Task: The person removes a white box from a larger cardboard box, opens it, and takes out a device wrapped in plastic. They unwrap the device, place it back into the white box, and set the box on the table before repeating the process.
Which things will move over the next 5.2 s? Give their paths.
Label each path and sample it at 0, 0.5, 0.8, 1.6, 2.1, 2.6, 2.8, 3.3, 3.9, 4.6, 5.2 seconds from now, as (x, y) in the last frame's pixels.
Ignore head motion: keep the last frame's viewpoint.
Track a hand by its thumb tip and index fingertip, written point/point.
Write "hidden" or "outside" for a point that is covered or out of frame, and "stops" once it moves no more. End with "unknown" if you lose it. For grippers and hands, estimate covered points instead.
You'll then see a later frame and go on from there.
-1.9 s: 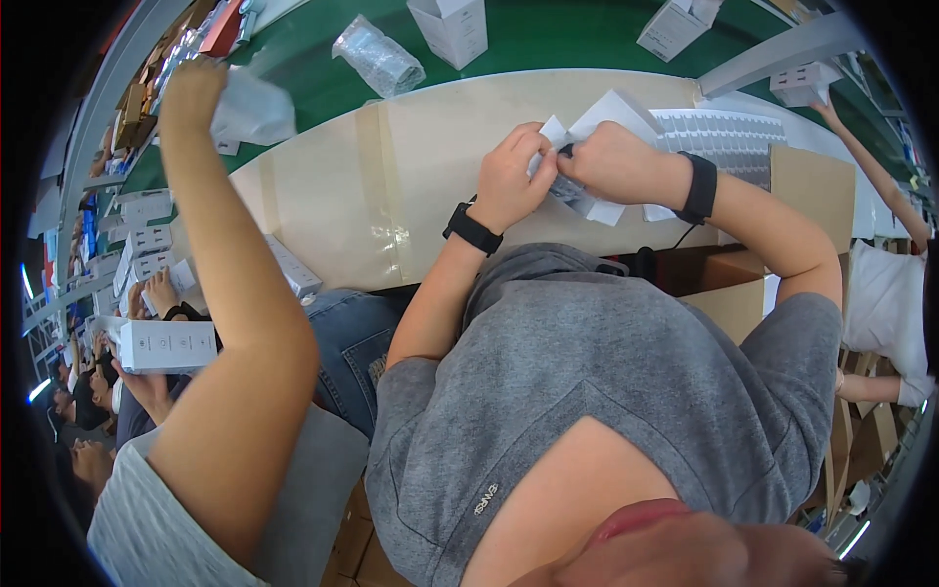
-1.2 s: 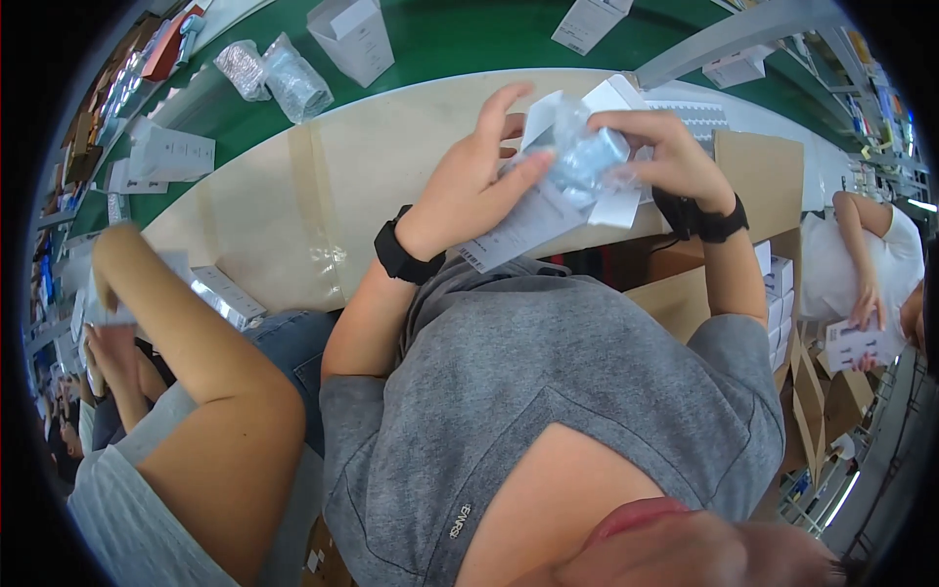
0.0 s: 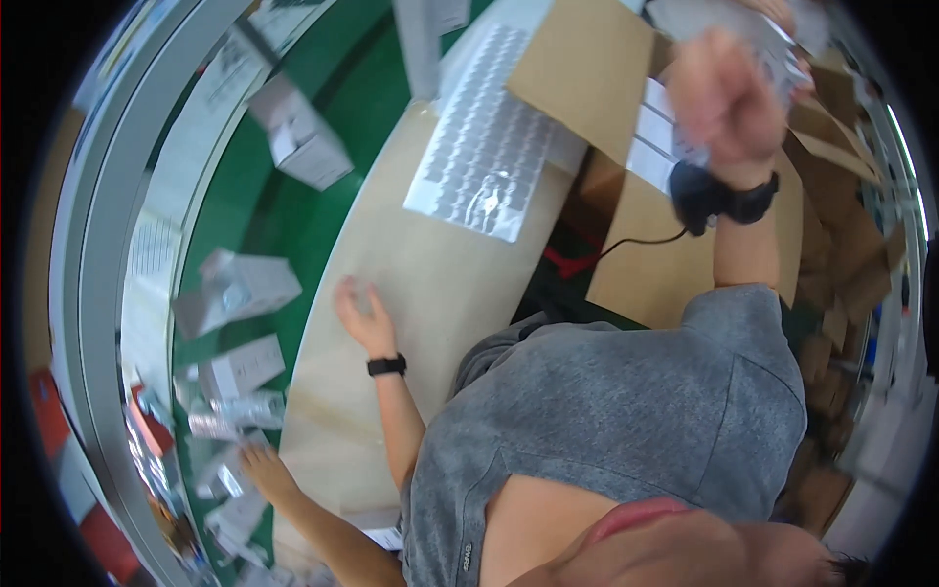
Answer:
white product box: hidden (641, 104) (663, 80) (448, 288) (431, 288) (418, 295) (417, 291) (390, 294) (388, 304) (326, 255) (324, 289)
light blue device in bubble wrap: hidden hidden hidden hidden hidden hidden hidden hidden (388, 311) (340, 298) (296, 286)
left hand: (370, 286)/(351, 284) (438, 293)/(433, 288) (434, 277)/(429, 272) (483, 293)/(406, 260) (459, 283)/(395, 259) (446, 274)/(391, 262) (444, 276)/(388, 261) (424, 302)/(370, 278) (342, 326)/(359, 308) (325, 328)/(323, 303) (325, 324)/(310, 310)
right hand: (734, 87)/(710, 92) (628, 107)/(639, 81) (653, 96)/(673, 60) (482, 269)/(418, 269) (448, 252)/(396, 267) (443, 267)/(392, 279) (444, 249)/(396, 264) (364, 252)/(338, 256) (343, 232)/(335, 225) (319, 212)/(304, 208) (351, 278)/(317, 245)

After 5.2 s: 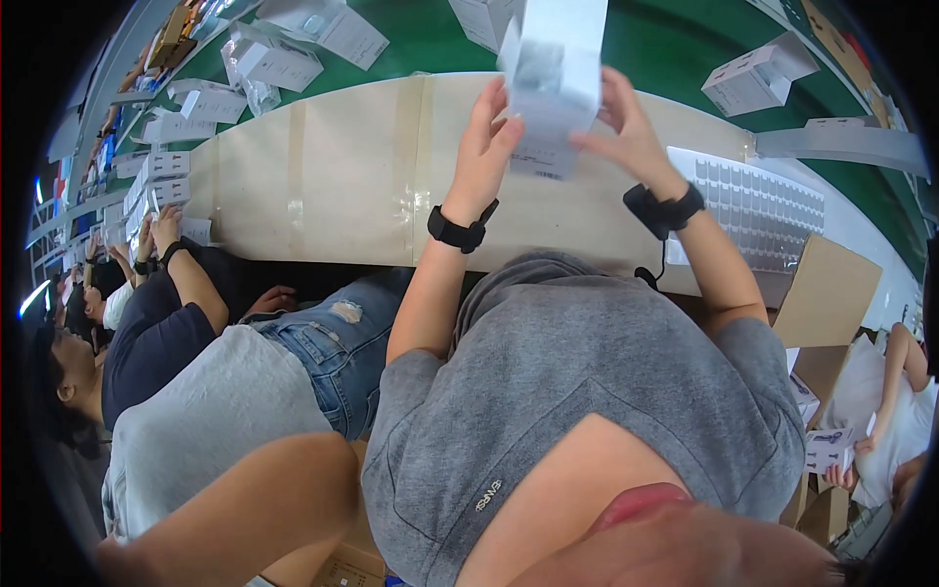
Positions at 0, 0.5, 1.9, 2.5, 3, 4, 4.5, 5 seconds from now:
white product box: (552, 100) (540, 146) (547, 136) (570, 144) (573, 152) (579, 203) (589, 147) (579, 120)
light blue device in bubble wrap: (540, 68) (539, 148) (554, 138) (574, 146) (571, 125) (586, 126) (602, 146) (606, 122)
left hand: (519, 116)/(515, 91) (515, 130)/(525, 131) (548, 160)/(552, 141) (561, 163)/(568, 140) (579, 150)/(574, 115) (593, 140)/(577, 104) (596, 172)/(590, 128) (600, 150)/(558, 107)
right hand: (582, 127)/(587, 75) (572, 198)/(571, 159) (581, 176)/(577, 162) (612, 178)/(612, 171) (611, 163)/(621, 148) (596, 139)/(588, 130) (611, 176)/(604, 135) (600, 133)/(606, 105)

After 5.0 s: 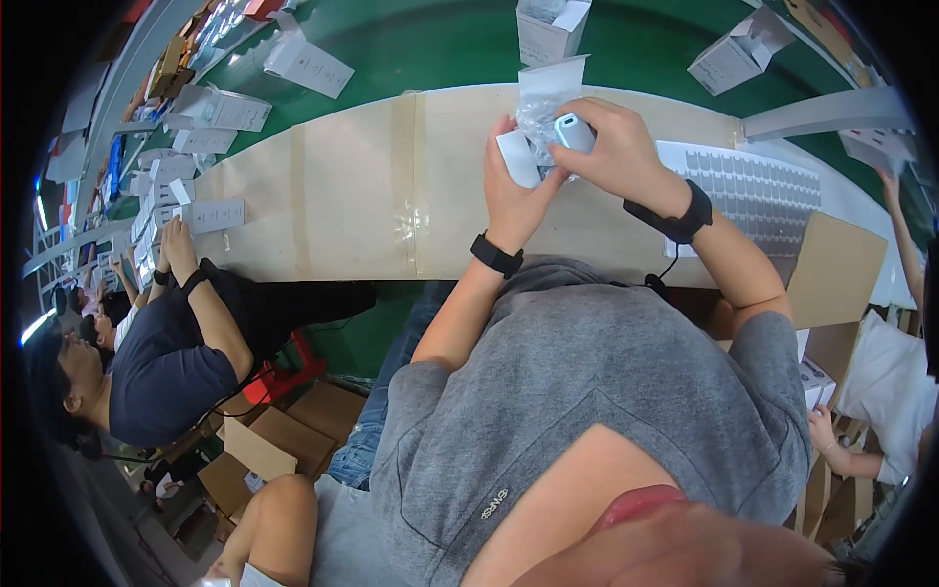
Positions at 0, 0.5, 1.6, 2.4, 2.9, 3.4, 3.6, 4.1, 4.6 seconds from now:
white product box: (540, 135) (562, 134) (561, 103) (578, 95) (594, 108) (591, 109) (583, 120) (589, 119) (629, 94)
light blue device in bubble wrap: (566, 134) (587, 124) (544, 117) (566, 103) (574, 116) (606, 98) (600, 103) (623, 97) (745, 75)
left hand: (566, 166)/(516, 124) (585, 169)/(556, 139) (575, 150)/(554, 110) (599, 141)/(583, 102) (598, 159)/(580, 117) (619, 151)/(562, 93) (606, 162)/(564, 106) (605, 155)/(561, 103) (618, 90)/(600, 66)
right hand: (561, 147)/(565, 114) (590, 119)/(594, 93) (569, 106)/(570, 83) (570, 111)/(570, 80) (589, 115)/(589, 97) (625, 70)/(634, 57) (596, 98)/(607, 81) (649, 79)/(664, 70) (782, 74)/(795, 73)

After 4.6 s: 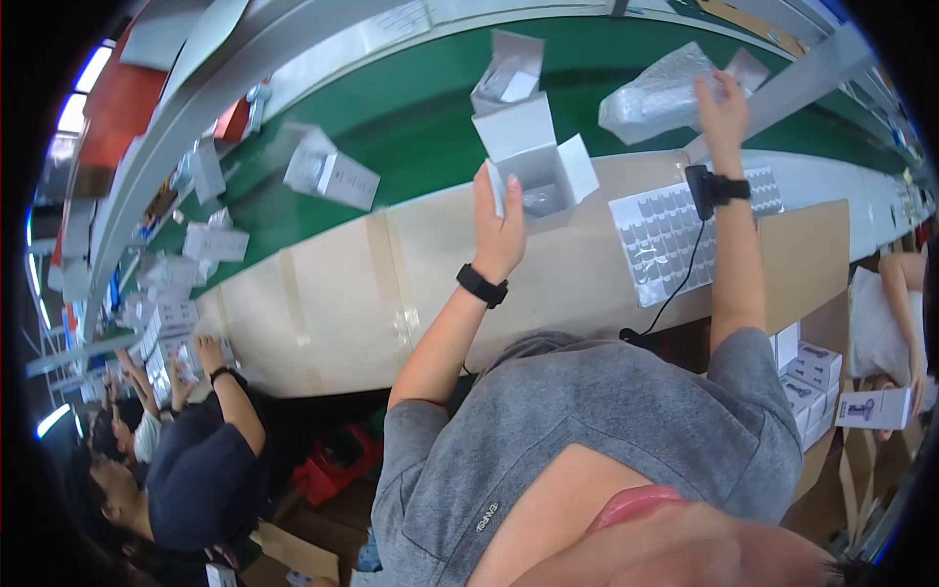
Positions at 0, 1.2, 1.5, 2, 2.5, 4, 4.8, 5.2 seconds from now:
white product box: (538, 179) (473, 128) stops
light blue device in bubble wrap: (659, 98) (533, 144) stops
white product box: (506, 82) (506, 82) (506, 82) (410, 117) (365, 138) stops
white product box: hidden hidden hidden hidden hidden (520, 302) (560, 288) (567, 306)
left hand: (525, 179)/(504, 157) (544, 229)/(518, 216) (517, 159)/(445, 126) (445, 113)/(399, 127) (437, 135)/(399, 152) (530, 340)/(501, 272) (580, 304)/(552, 235) (576, 325)/(564, 250)
right hand: (697, 78)/(710, 69) (657, 97)/(646, 91) (787, 151)/(776, 140) (884, 450)/(887, 433) (783, 362)/(782, 363) (557, 347)/(546, 260) (578, 283)/(573, 228) (606, 295)/(580, 262)

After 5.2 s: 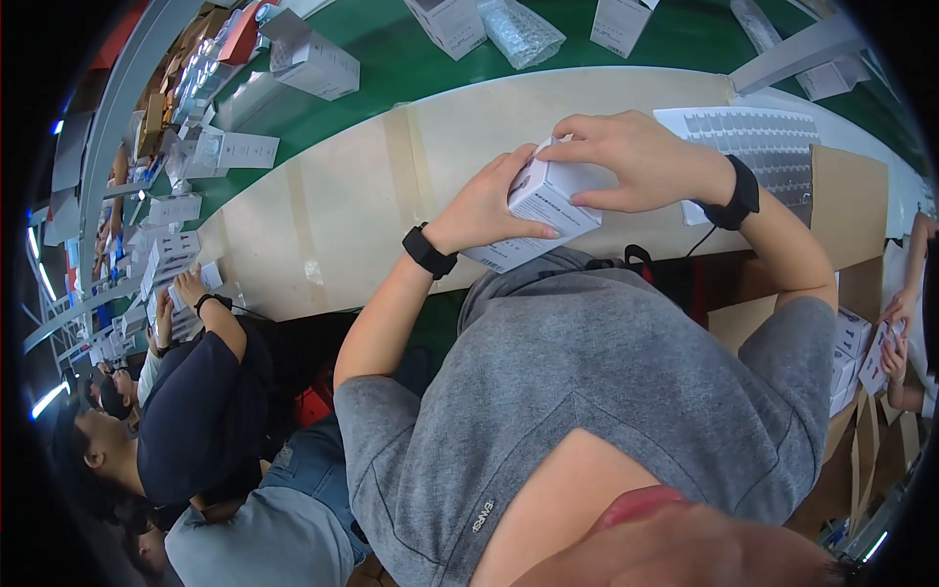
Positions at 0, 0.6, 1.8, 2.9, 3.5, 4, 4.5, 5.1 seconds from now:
white product box: (540, 210) (547, 215) (575, 168) hidden (614, 219) (594, 164) (592, 161) (556, 170)
light blue device in bubble wrap: hidden hidden hidden hidden hidden hidden (595, 172) (559, 171)
left hand: (553, 234)/(540, 148) (571, 228)/(559, 161) (578, 156)/(557, 130) (512, 328)/(509, 328) (527, 302)/(526, 303) (574, 194)/(580, 146) (578, 200)/(586, 135) (496, 161)/(487, 141)
right hand: (587, 195)/(551, 153) (605, 190)/(571, 156) (596, 94)/(594, 95) (628, 142)/(620, 101) (622, 184)/(619, 135) (594, 216)/(596, 183) (602, 220)/(624, 195) (526, 378)/(501, 364)

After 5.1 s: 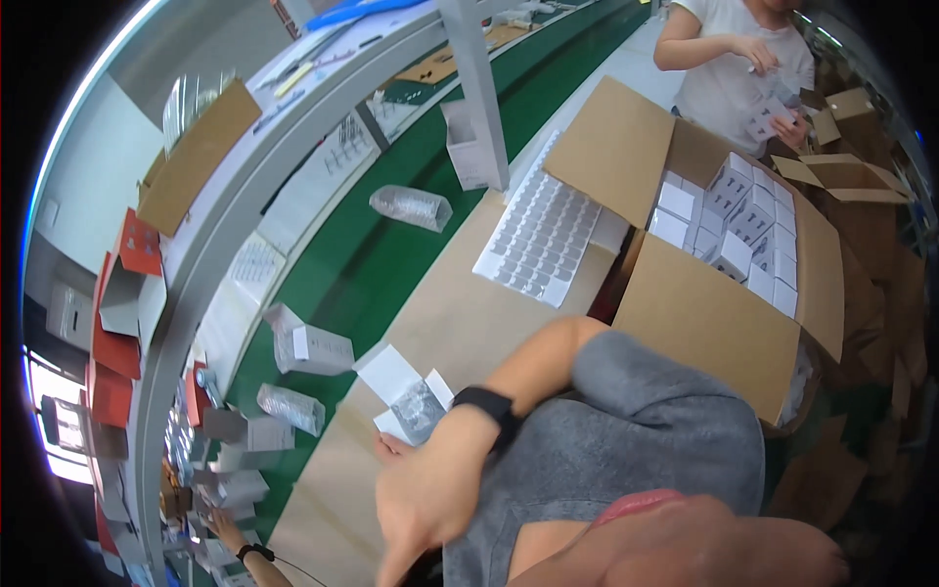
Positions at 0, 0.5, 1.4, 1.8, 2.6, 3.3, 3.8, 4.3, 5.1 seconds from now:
white product box: (415, 411) (426, 409) (431, 409) (432, 414) (459, 393) (437, 375) (462, 380) (351, 381) (392, 372)
light blue device in bubble wrap: (417, 409) (427, 411) (431, 409) (435, 415) (479, 337) (427, 381) (404, 310) (426, 270) (473, 323)
left hand: (378, 444)/(367, 437) (434, 433)/(402, 411) (452, 425)/(443, 421) (458, 429)/(447, 433) (500, 391)/(455, 364) (469, 388)/(420, 358) (472, 388)/(437, 361) (372, 376)/(333, 379) (415, 380)/(372, 377)
right hand: (418, 541)/(398, 544) (456, 402)/(415, 388) (463, 401)/(463, 396) (455, 408)/(451, 401) (492, 352)/(464, 328) (437, 373)/(403, 355) (411, 255)/(392, 230) (425, 235)/(417, 215) (509, 362)/(499, 349)

